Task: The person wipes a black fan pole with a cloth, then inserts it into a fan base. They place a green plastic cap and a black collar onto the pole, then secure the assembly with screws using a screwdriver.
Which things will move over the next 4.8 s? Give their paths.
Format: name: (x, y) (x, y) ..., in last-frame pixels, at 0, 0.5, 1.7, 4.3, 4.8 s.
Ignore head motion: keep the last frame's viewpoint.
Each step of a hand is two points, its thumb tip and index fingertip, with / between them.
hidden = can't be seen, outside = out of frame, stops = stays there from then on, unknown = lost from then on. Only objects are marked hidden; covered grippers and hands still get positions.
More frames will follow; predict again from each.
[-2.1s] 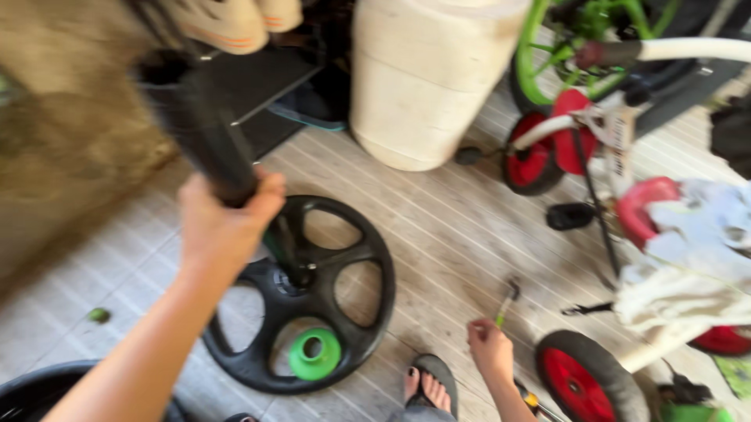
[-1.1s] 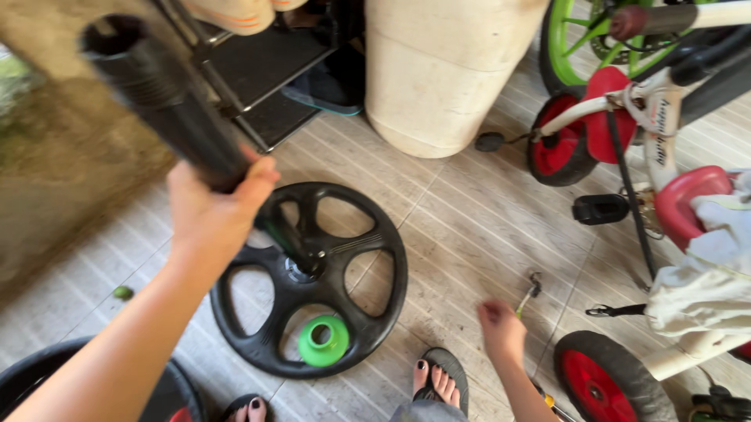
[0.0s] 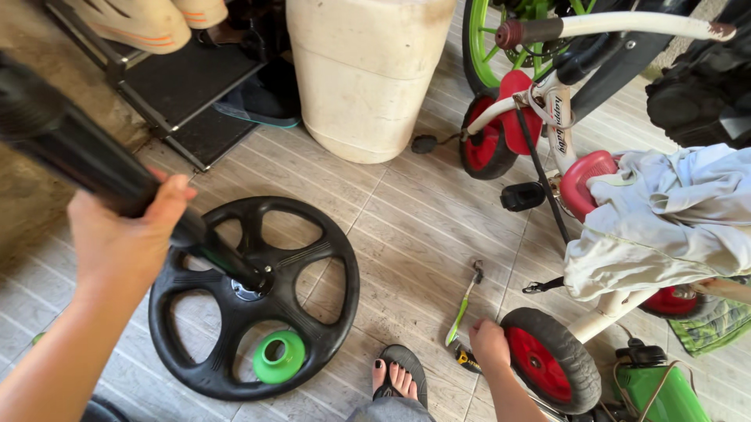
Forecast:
chrome inner tube: (522, 390) (522, 390) hidden outside outside
small silver screw: (268, 268) (268, 268) (259, 271) (458, 303) (458, 303)
right hand: (471, 328)/(477, 326) (394, 297)/(395, 289) (273, 275)/(262, 269) outside outside

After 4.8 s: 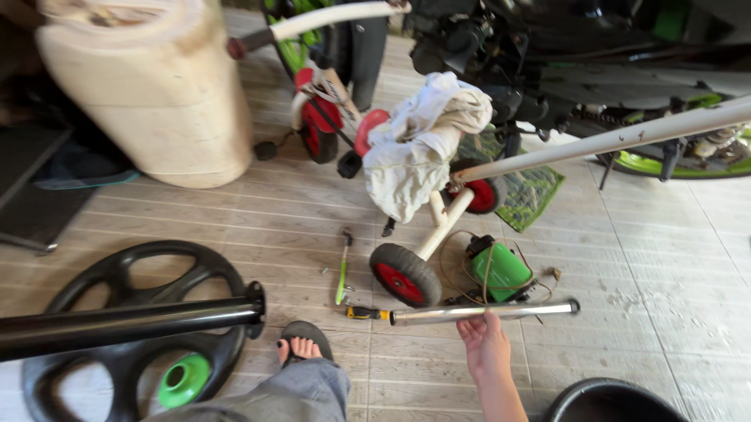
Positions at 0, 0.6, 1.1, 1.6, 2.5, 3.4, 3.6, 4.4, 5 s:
black fan pole: hidden (60, 316) (62, 302) (44, 307) (42, 290) (17, 292) outside outside outside
chrome inner tube: (481, 312) (382, 227) (357, 184) (265, 154) (170, 199) hidden hidden (142, 284) hidden
right hand: (488, 311)/(478, 312) (393, 230)/(383, 230) (333, 203)/(324, 198) (190, 204)/(192, 181) (167, 250)/(195, 184) (129, 253)/(140, 185) (168, 243)/(176, 188) (166, 300)/(183, 279) (144, 326)/(137, 299)

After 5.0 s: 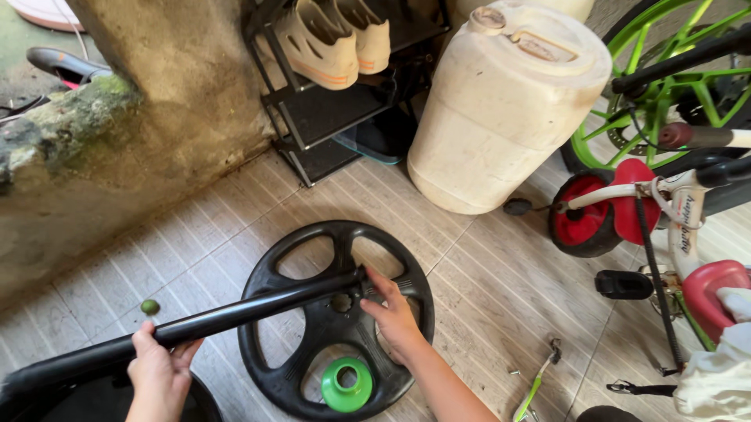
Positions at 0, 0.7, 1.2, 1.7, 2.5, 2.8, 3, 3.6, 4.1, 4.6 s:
black fan pole: (199, 326) (216, 319) (207, 316) (150, 333) (356, 221) (347, 220) (346, 221) (357, 222) stops
left hand: (145, 324)/(159, 326) (150, 324)/(176, 323) (137, 316)/(159, 315) (104, 317)/(99, 324) (391, 229)/(349, 213) (384, 234)/(352, 206) (380, 236)/(347, 205) (374, 241)/(338, 214) stops
right hand: (365, 303)/(368, 273) (358, 289)/(375, 253) (363, 289)/(375, 257) (342, 304)/(340, 280) (358, 311)/(360, 283) (360, 316)/(358, 286) (354, 317)/(356, 284) (337, 287)/(346, 265) stops

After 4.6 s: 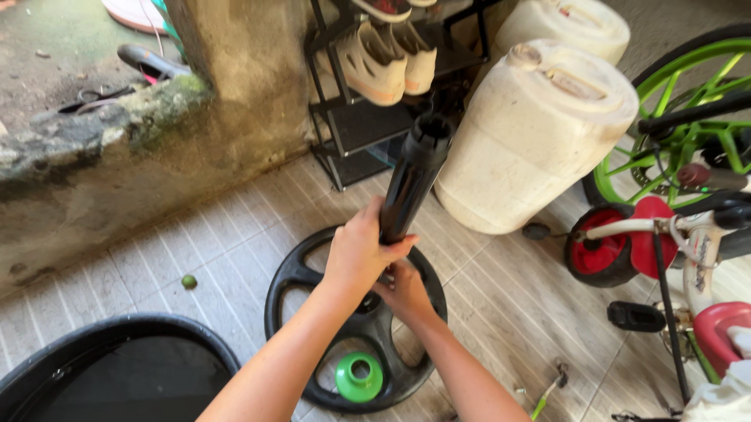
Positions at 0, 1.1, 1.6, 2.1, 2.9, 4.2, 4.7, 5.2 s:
black fan pole: (395, 225) (397, 224) (399, 217) (361, 172) (330, 163) (301, 209) (278, 176) (329, 157)
left hand: (416, 238)/(386, 211) (419, 236)/(386, 198) (418, 219)/(394, 181) (381, 172)/(350, 141) (348, 159)/(315, 130) (258, 162)/(254, 170) (316, 149)/(296, 131) (376, 136)/(343, 89)
right hand: (372, 283)/(380, 265) (416, 177)/(437, 146) (416, 172)/(428, 134) (488, 156)/(491, 139) (404, 289)/(401, 281) (363, 303)/(370, 290) (360, 308)/(367, 290) (360, 297)/(360, 285)

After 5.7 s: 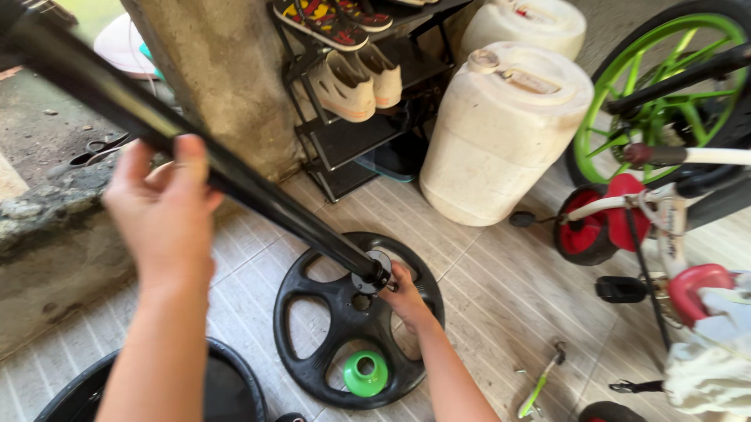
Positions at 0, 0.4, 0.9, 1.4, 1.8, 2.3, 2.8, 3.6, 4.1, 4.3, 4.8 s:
black fan pole: (217, 173) (185, 203) (216, 232) (242, 263) (256, 273) (269, 281) (261, 283) (247, 271) (226, 265) (228, 263) (232, 262)
chrome inner tube: (390, 282) (410, 264) hidden hidden hidden hidden hidden hidden hidden hidden hidden
left hand: (193, 135)/(184, 129) (99, 169)/(115, 179) (102, 215)/(142, 220) (125, 265)/(156, 251) (144, 280)/(171, 264) (176, 276)/(194, 257) (166, 277)/(186, 260) (146, 226)/(189, 222) (124, 224)/(163, 228) (129, 230)/(169, 231) (131, 234)/(171, 232)
right hand: (377, 288)/(385, 259) (417, 270)/(433, 243) (450, 258)/(449, 235) (447, 278)/(450, 243) (430, 297)/(430, 257) (433, 311)/(435, 291) (382, 399)/(380, 340) (378, 410)/(374, 350) (370, 393)/(381, 339) (375, 378)/(395, 334) (375, 358)/(380, 313)

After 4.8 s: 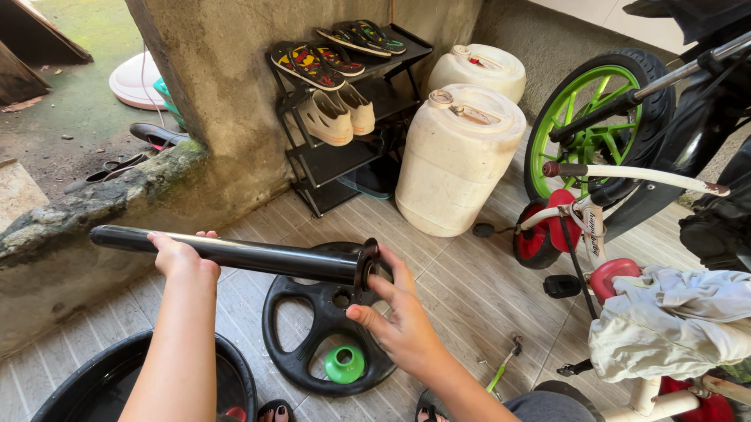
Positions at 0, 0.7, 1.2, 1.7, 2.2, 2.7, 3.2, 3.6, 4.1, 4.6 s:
black fan pole: (235, 254) (253, 257) (221, 249) (221, 224) (313, 229) (326, 244) (309, 244) (300, 246) (339, 235) (343, 231)
left hand: (146, 237)/(179, 237) (169, 237)/(200, 243) (150, 232)/(172, 242) (238, 216)/(220, 220) (325, 229)/(298, 217) (335, 243)/(313, 226) (322, 240)/(300, 230) (316, 243)/(293, 233) (352, 251)/(332, 233) (359, 243)/(339, 227)
right hand: (347, 312)/(353, 285) (357, 288)/(378, 263) (393, 237)/(376, 244) (358, 279)/(346, 284) (350, 299)/(346, 307) (354, 304)/(359, 305) (353, 301)/(351, 299) (358, 297)/(356, 296) (371, 276)/(369, 278) (360, 229)/(348, 205)

